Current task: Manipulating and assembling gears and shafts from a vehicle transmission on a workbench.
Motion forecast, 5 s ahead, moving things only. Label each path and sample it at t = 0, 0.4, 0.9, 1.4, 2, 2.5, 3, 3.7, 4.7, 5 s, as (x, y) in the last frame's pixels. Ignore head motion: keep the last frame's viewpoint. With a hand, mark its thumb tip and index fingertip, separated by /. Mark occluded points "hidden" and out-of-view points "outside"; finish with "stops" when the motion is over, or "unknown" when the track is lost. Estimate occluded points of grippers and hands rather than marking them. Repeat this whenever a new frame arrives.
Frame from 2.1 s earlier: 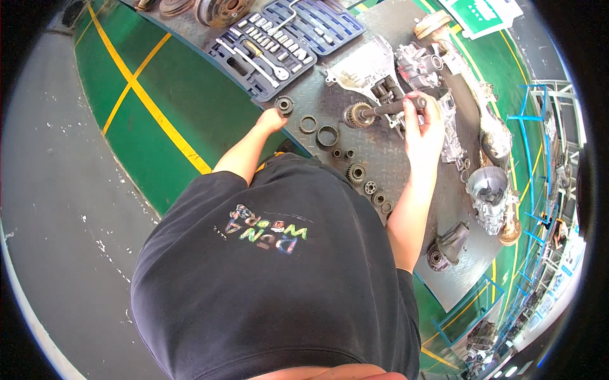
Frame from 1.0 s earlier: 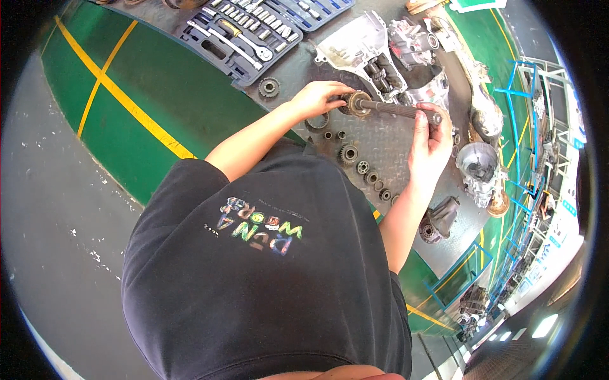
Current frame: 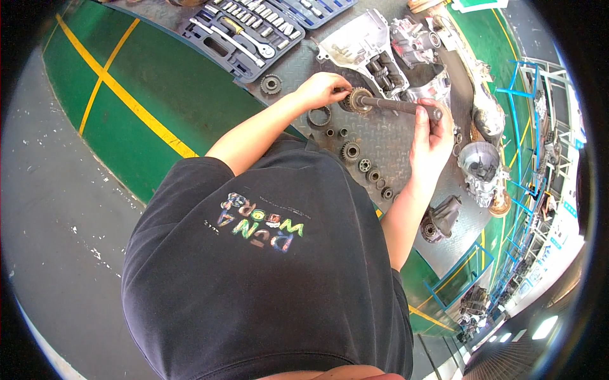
long steel transmission shaft with gears: (388, 104) (389, 106) (386, 102) (391, 102) (397, 94) (402, 87) (402, 87) (395, 92) (384, 77) (386, 79)
splined synchronizer hub: (271, 85) (271, 85) (271, 85) (309, 84) (434, 103) (409, 100) (396, 101) (361, 95) (391, 96) (398, 93)
left hand: (346, 95)/(349, 89) (346, 95)/(348, 90) (309, 87)/(312, 72) (273, 87)/(278, 77) (409, 121)/(426, 60) (397, 114)/(408, 81) (409, 95)/(414, 75) (406, 92)/(402, 69) (383, 72)/(391, 59) (384, 78)/(396, 66)
right hand: (419, 109)/(421, 104) (419, 109)/(421, 104) (418, 105)/(422, 100) (410, 103)/(419, 93) (390, 97)/(421, 82) (385, 100)/(417, 80) (367, 99)/(402, 74) (345, 105)/(363, 78) (297, 116)/(288, 103) (287, 100)/(285, 95)

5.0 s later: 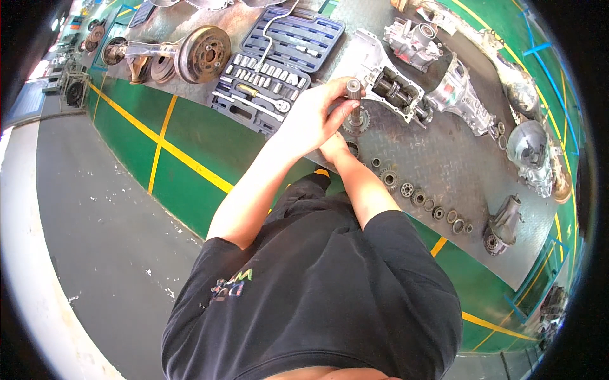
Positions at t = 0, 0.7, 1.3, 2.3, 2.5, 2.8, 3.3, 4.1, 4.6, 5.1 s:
long steel transmission shaft with gears: (355, 105) (380, 116) (385, 112) (370, 124) (373, 122) (373, 125) (374, 126) (377, 110) (371, 104) (369, 99)
splined synchronizer hub: (356, 120) (364, 135) hidden (355, 130) (356, 128) (359, 128) (360, 130) (356, 136) (356, 130) (356, 125)
thin synchronizer ring: hidden (432, 109) (382, 123) (366, 125) (368, 123) (370, 125) (371, 125) (355, 138) (355, 132) (355, 125)
wide internally toothed sleeve ring: (351, 149) (351, 149) (351, 149) (351, 149) (351, 149) (351, 149) (351, 149) (351, 149) (345, 154) (379, 160)
left hand: (352, 106)/(359, 88) (390, 116)/(396, 87) (389, 133)/(391, 89) (365, 143)/(373, 108) (369, 140)/(371, 107) (368, 139)/(371, 108) (368, 140)/(372, 108) (390, 121)/(388, 101) (380, 114)/(381, 102) (369, 108)/(375, 98)
right hand: (317, 144)/(315, 139) (419, 123)/(446, 97) (374, 124)/(394, 94) (400, 113)/(402, 93) (405, 110)/(408, 92) (407, 114)/(410, 94) (408, 116)/(411, 97) (397, 138)/(403, 128) (345, 163)/(346, 138) (370, 170)/(382, 141)

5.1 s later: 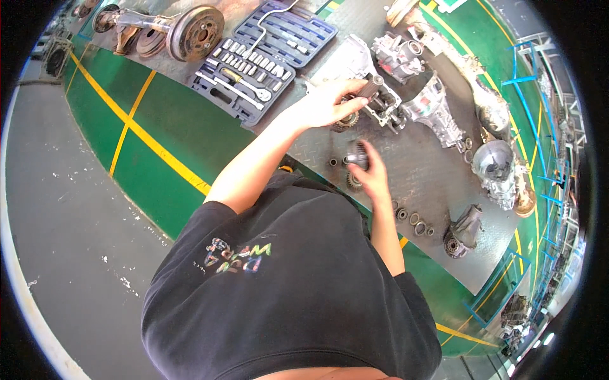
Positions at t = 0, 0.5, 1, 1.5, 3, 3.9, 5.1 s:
long steel transmission shaft with gears: (363, 97) (365, 95) (368, 98) (365, 114) (363, 111) (367, 107) (366, 104)
splined synchronizer hub: (346, 118) (345, 123) (341, 132) (339, 134) hidden hidden hidden
wide internally toothed sleeve ring: (357, 157) (365, 95) (372, 98) (359, 119) (347, 120) stops
left hand: (362, 104)/(368, 97) (360, 108)/(365, 86) (361, 106)/(380, 73) (376, 97)/(385, 91) (381, 97)/(391, 94) (385, 92)/(394, 89) (383, 91)/(394, 86)
right hand: (347, 165)/(361, 140) (349, 107)/(377, 72) (352, 110)/(374, 86) (340, 127)/(370, 98) (336, 131)/(352, 99) (335, 127)/(356, 97) (336, 130)/(351, 101)

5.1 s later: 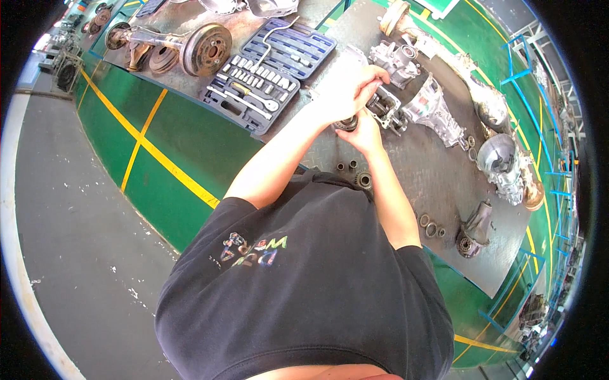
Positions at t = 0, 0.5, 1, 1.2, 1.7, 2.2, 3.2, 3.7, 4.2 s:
left hand: (376, 85)/(385, 80) (375, 84)/(381, 70) stops
right hand: (339, 132)/(351, 104) (338, 131)/(350, 103) (338, 131)/(351, 103) (339, 132)/(352, 103) (339, 127)/(353, 105) (343, 127)/(358, 108) (343, 128)/(360, 114) (352, 129)/(361, 113) (343, 133)/(363, 109)

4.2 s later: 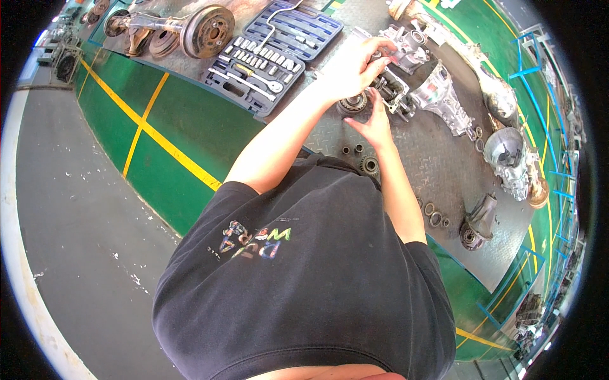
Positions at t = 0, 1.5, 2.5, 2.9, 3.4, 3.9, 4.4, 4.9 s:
long steel transmission shaft with gears: (364, 79) (374, 84) (368, 80) (365, 78) (363, 79) (365, 79) (354, 72) (362, 74)
wide internally toothed sleeve ring: (353, 103) (372, 98) (366, 97) (357, 101) (350, 101) (351, 100) stops
small steel bushing: (345, 150) (345, 150) (348, 142) (381, 56) (376, 54) hidden hidden hidden
small steel bushing: (359, 148) (359, 148) (359, 148) (359, 148) (359, 148) (359, 148) (361, 149) (381, 48)
left hand: (385, 64)/(393, 50) (384, 66)/(384, 66) (376, 59)/(382, 60) (350, 43)/(380, 37) (368, 55)/(388, 44) (379, 63)/(384, 66) (358, 48)/(363, 60) (355, 42)/(378, 46)
right hand: (350, 116)/(371, 92) (359, 152)/(359, 145) (348, 146)/(350, 138) (382, 65)/(391, 49) (374, 66)/(381, 53) (392, 95)/(393, 84) (361, 155)/(362, 146) (382, 60)/(391, 42)

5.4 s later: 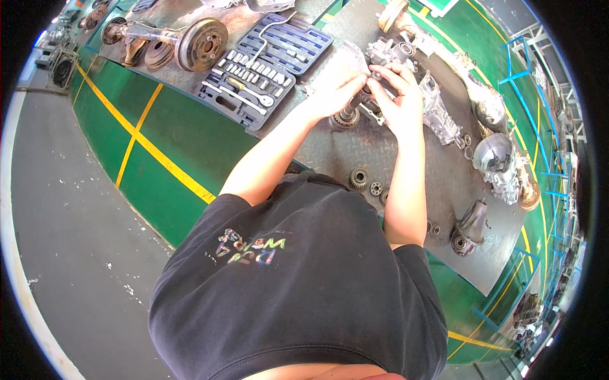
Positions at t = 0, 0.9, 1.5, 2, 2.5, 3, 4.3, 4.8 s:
long steel transmission shaft with gears: (357, 99) (361, 99) (360, 100) (359, 98) (356, 101) (371, 94) (364, 100) (363, 100)
large helical gear: (359, 178) (359, 178) (357, 179) (396, 126) (375, 87) (359, 97) (352, 114) (349, 115)
left hand: (359, 77)/(366, 74) (369, 96)/(369, 85) (364, 100)/(370, 95) (362, 103)/(365, 91) (369, 107)/(373, 82) (375, 121)/(368, 76) (355, 133)/(347, 98) (348, 131)/(348, 96)
right hand: (371, 82)/(373, 69) (377, 89)/(381, 71) (353, 188)/(357, 165) (405, 128)/(389, 112) (361, 96)/(384, 74) (369, 94)/(373, 82) (374, 94)/(371, 90) (368, 93)/(369, 87)

